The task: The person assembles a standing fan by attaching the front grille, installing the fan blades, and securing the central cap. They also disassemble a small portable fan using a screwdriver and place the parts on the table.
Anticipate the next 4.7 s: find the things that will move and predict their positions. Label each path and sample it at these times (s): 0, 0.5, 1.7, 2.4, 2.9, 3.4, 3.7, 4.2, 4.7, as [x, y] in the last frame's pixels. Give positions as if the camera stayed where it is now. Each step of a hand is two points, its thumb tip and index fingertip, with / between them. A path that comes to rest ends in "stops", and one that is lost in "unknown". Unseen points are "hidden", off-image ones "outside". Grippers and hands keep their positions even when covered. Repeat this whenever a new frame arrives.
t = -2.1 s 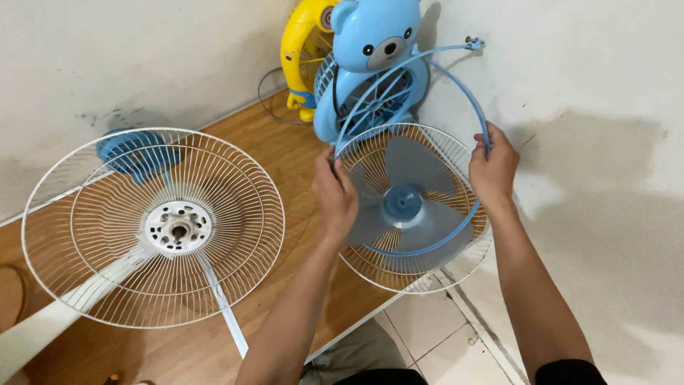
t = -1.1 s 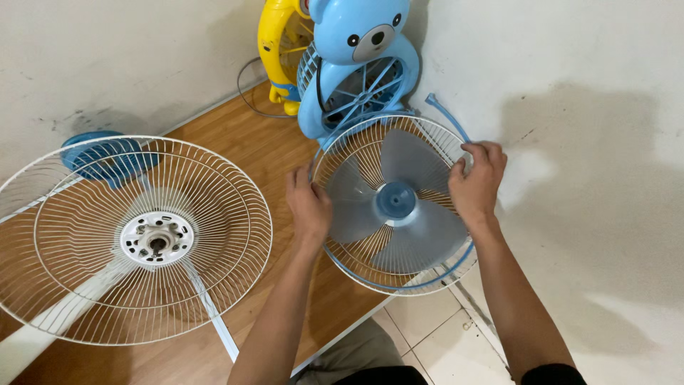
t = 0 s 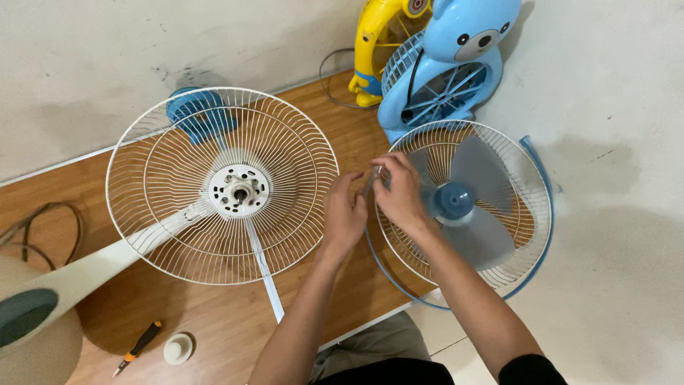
small blue portable fan: [201, 113] [201, 113] [201, 113] [201, 113] [201, 113] [244, 140] [291, 120] [307, 185] [315, 249]
white standing fan with rear grille: [198, 212] [198, 212] [124, 249] [113, 249] [112, 242] [108, 240] stops
left hand: [359, 192]/[360, 172] [224, 241]/[208, 220] [127, 269]/[50, 270] [198, 201]/[167, 179] [221, 166]/[203, 146] [219, 165]/[204, 146] [227, 164]/[206, 147] [295, 199]/[264, 177] [298, 268]/[289, 235]
right hand: [379, 176]/[373, 161] [294, 195]/[304, 154] [258, 204]/[272, 164] [272, 137]/[272, 137] [229, 133]/[222, 105] [235, 139]/[234, 115] [277, 129]/[284, 106] [305, 224]/[298, 211] [326, 299]/[295, 236]

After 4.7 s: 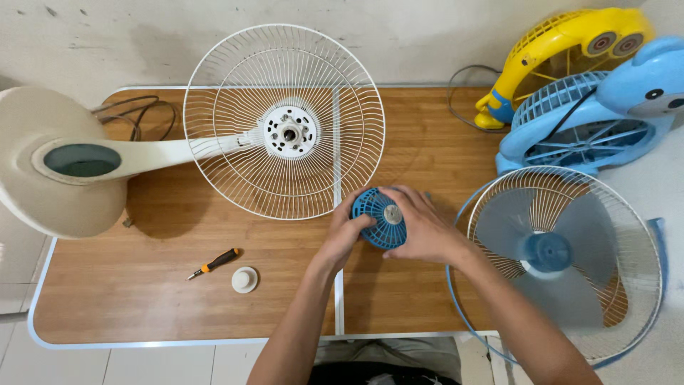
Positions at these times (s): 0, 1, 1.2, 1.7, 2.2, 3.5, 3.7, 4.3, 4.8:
small blue portable fan: [385, 217] [367, 223] [366, 219] [360, 217] [357, 222] [358, 222] [370, 227] [380, 230] [379, 229]
black and orange screwdriver: [215, 263] [215, 263] [215, 263] [215, 263] [200, 263] [322, 196] [333, 199] [352, 209] [353, 207]
left hand: [372, 221]/[371, 190] [318, 219]/[322, 206] [318, 212]/[326, 199] [313, 208]/[318, 193] [229, 244]/[238, 227] [324, 205]/[318, 182] [336, 207]/[330, 186] [353, 213]/[353, 194] [348, 214]/[357, 192]
right hand: [388, 258]/[382, 188] [366, 258]/[359, 199] [368, 257]/[358, 198] [334, 220]/[334, 193] [270, 234]/[263, 213] [345, 240]/[346, 213] [355, 249]/[356, 221] [356, 244]/[358, 221] [355, 243]/[358, 220]

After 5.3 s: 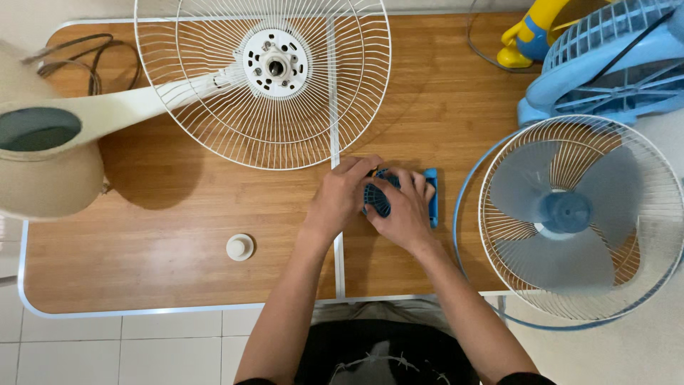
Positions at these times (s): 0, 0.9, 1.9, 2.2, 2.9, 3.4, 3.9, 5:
left hand: [368, 180]/[376, 158] [371, 172]/[370, 156] [382, 167]/[367, 163] [371, 166]/[372, 155] [385, 171]/[365, 164] [376, 169]/[379, 156] [380, 165]/[368, 151] [374, 170]/[376, 153]
right hand: [369, 211]/[372, 183] [367, 198]/[370, 175] [367, 185]/[371, 168] [367, 178]/[374, 174] [368, 177]/[371, 163] stops

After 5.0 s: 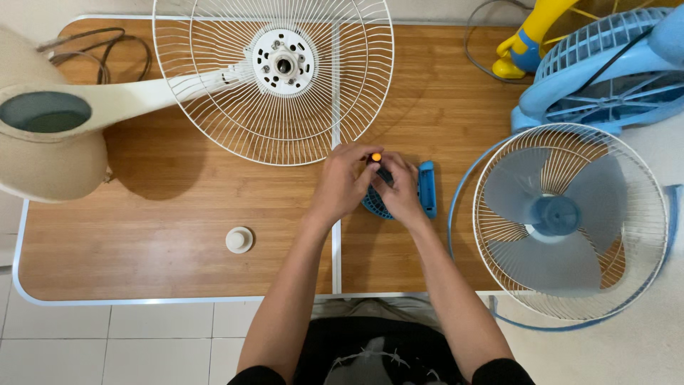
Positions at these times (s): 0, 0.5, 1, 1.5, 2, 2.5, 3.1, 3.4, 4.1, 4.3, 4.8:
small blue portable fan: [397, 191] [397, 192] [398, 192] [398, 193] [396, 192] [404, 189] [404, 189] [395, 189] [404, 180] stops
black and orange screwdriver: [374, 161] [375, 161] [380, 162] [386, 161] [387, 155] [344, 158] [351, 158] [359, 160] [369, 173] stops
left hand: [377, 168]/[379, 152] [385, 167]/[379, 148] [377, 171]/[374, 150] [361, 185]/[365, 172] [349, 182]/[345, 175] [300, 180]/[302, 175] [324, 170]/[321, 157] [366, 168]/[355, 149] [370, 182]/[370, 156] [372, 182]/[373, 156] [375, 179]/[376, 153]
right hand: [367, 173]/[370, 161] [372, 175]/[371, 162] [370, 176]/[371, 164] [375, 171]/[374, 162] [379, 166]/[376, 156] [337, 171]/[338, 163] [346, 173]/[342, 161] [369, 174]/[368, 166] [378, 204]/[381, 171] stops

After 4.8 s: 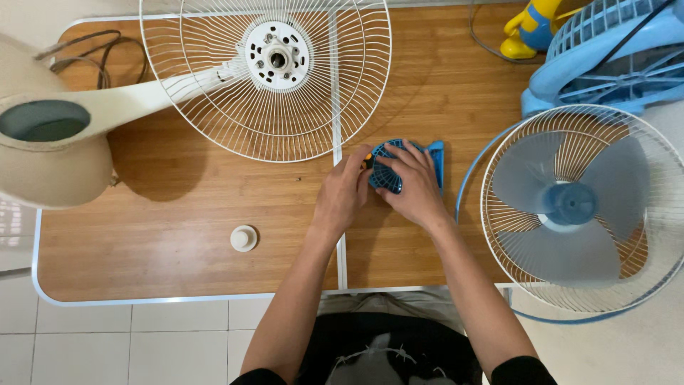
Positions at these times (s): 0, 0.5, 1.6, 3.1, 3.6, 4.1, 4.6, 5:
left hand: [369, 171]/[369, 144] [377, 168]/[380, 149] [373, 167]/[379, 150] [379, 157]/[364, 140] [381, 165]/[361, 150] [372, 165]/[367, 146] [363, 168]/[368, 142] [377, 171]/[360, 154]
right hand: [378, 192]/[379, 160] [380, 189]/[382, 160] [377, 189]/[379, 158] [370, 171]/[374, 157] [370, 177]/[374, 159] stops

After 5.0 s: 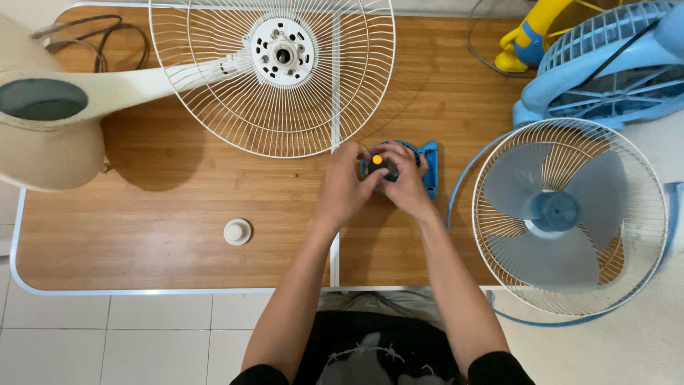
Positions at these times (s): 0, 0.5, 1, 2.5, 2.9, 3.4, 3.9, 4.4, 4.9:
black and orange screwdriver: [376, 164] [376, 160] [375, 156] [395, 145] [379, 144] [332, 166] [333, 170] [333, 177] [331, 176]
left hand: [383, 172]/[367, 155] [383, 166]/[376, 149] [379, 165]/[377, 143] [333, 176]/[329, 171] [296, 178]/[293, 174] [298, 180]/[296, 176] [322, 195]/[317, 173] [326, 192]/[325, 179] [330, 193]/[324, 180]
right hand: [372, 180]/[375, 159] [370, 181]/[376, 158] [371, 176]/[373, 158] [386, 159]/[382, 150] [374, 157]/[374, 145] [334, 178]/[335, 169] [333, 185]/[331, 179] [373, 193]/[376, 164] [395, 202]/[373, 148]

